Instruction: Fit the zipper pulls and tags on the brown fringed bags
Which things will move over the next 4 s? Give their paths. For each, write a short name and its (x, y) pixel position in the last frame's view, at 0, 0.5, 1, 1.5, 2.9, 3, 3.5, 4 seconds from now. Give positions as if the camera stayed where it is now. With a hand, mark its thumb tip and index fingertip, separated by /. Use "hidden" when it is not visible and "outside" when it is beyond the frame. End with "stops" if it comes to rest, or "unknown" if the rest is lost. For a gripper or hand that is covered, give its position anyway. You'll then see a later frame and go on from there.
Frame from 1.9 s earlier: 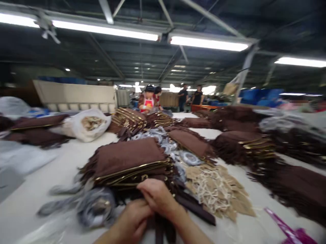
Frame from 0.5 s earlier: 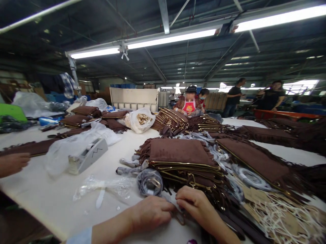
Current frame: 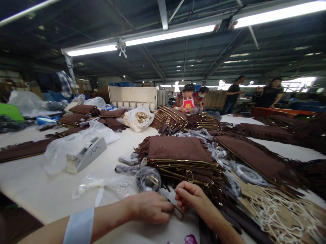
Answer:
brown fringed bag with gold zipper: (177, 149) (177, 149) (177, 149) (177, 149) (181, 154) (182, 154) (182, 154) (177, 152)
gold ring with plastic-wrapped pull tab: (177, 211) (178, 211) (178, 197) (180, 197) hidden hidden hidden (163, 158)
left hand: (166, 219)/(161, 218) (170, 219)/(169, 219) (178, 193)/(174, 192) (182, 190)/(177, 193) (157, 141)/(155, 149) (158, 140)/(155, 148) (158, 140)/(156, 147) (152, 144)/(152, 150)
right hand: (176, 189)/(178, 195) (176, 190)/(176, 193) (179, 182)/(180, 187) (178, 188)/(174, 190) (189, 180)/(184, 169) (189, 180)/(184, 171) (188, 185)/(182, 176) (167, 162)/(164, 161)

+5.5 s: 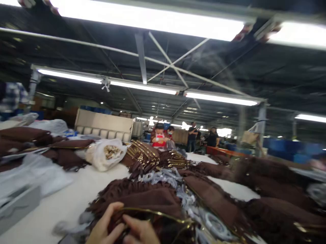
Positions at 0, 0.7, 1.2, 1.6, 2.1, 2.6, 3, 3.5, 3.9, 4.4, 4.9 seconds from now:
gold ring with plastic-wrapped pull tab: hidden (127, 238) (127, 237) (127, 238) (126, 239) (127, 241) (128, 239) (127, 241) outside outside outside

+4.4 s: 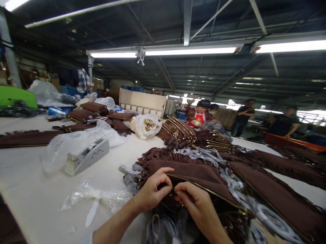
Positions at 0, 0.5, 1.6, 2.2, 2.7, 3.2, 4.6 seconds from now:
brown fringed bag with gold zipper: (190, 178) (188, 178) (188, 178) (189, 178) (187, 178) (188, 179) (179, 171)
left hand: (170, 189)/(171, 191) (170, 189)/(173, 194) (171, 188)/(174, 194) (171, 188)/(172, 195) (171, 188)/(172, 196) (171, 188)/(171, 196) (162, 187)/(176, 193)
right hand: (178, 191)/(175, 195) (179, 187)/(176, 194) (178, 189)/(175, 194) (179, 189)/(174, 195) (179, 189)/(177, 199) (179, 193)/(176, 199) (187, 182)/(180, 174)

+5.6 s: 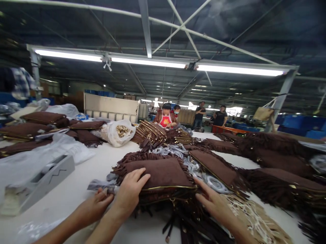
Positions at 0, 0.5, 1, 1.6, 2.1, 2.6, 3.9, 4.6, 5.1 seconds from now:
brown fringed bag with gold zipper: (157, 175) (158, 176) (157, 178) (154, 179) (162, 178) (165, 180) (150, 204) (146, 202) (135, 191)
left hand: (101, 199)/(120, 197) (199, 217)/(202, 206) (206, 205)/(201, 203) (173, 171)/(175, 176) (121, 175)/(121, 181) (136, 188)/(150, 183) (162, 169)/(159, 171) (167, 178)/(164, 172) (172, 181)/(172, 179)
right hand: (199, 192)/(195, 179) (198, 195)/(195, 194) unknown

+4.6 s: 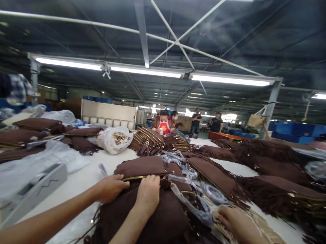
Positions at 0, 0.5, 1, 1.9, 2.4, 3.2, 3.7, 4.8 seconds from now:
brown fringed bag with gold zipper: (143, 217) (132, 205) (136, 216) (163, 214) (163, 217) (162, 211) (163, 214) (160, 215)
kraft paper tag with white string: hidden hidden hidden (184, 217) (191, 228) (206, 224) (204, 227) (200, 224)
left hand: (165, 189)/(162, 182) (170, 191)/(170, 189) (177, 200)/(183, 183) (178, 191)/(179, 200) (175, 192)/(182, 189) (180, 185)/(178, 184) (180, 180)/(177, 182) (178, 191)/(177, 184)

